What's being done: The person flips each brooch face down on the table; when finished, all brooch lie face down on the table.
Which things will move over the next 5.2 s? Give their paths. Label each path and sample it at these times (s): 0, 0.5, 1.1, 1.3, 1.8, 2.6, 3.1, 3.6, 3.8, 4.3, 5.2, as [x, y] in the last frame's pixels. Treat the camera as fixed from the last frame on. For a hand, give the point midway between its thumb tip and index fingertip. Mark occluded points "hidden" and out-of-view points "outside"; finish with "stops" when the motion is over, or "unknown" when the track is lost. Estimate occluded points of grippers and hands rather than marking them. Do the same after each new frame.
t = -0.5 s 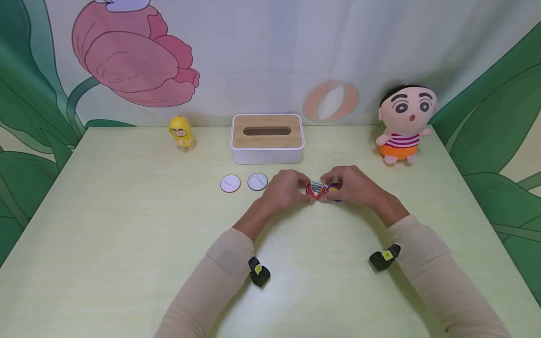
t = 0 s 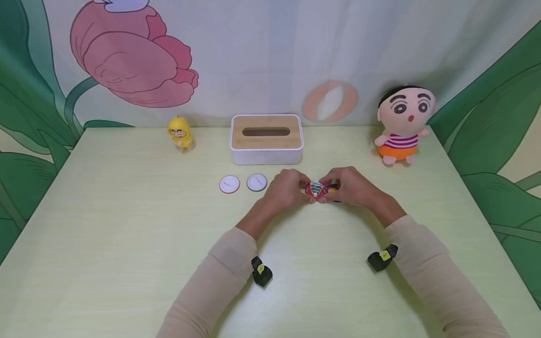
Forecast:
left hand: [309, 190] [308, 191] [308, 189] [308, 188] [306, 183] [307, 177] [307, 179] [306, 188] stops

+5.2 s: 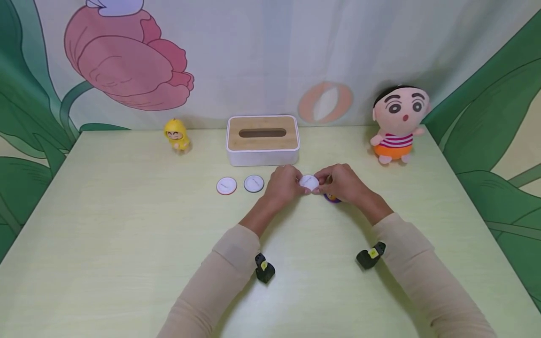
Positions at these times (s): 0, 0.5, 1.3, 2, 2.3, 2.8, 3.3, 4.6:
purple and yellow round brooch: [333, 195] [333, 195] [333, 195] [335, 198] [335, 197] [335, 196] [336, 193] [340, 184]
left hand: [303, 186] [303, 184] [320, 195] [327, 200] [326, 198] [327, 198] [325, 195] [329, 183]
right hand: [310, 184] [311, 183] [329, 191] [331, 196] [331, 195] [333, 195] [332, 191] [339, 183]

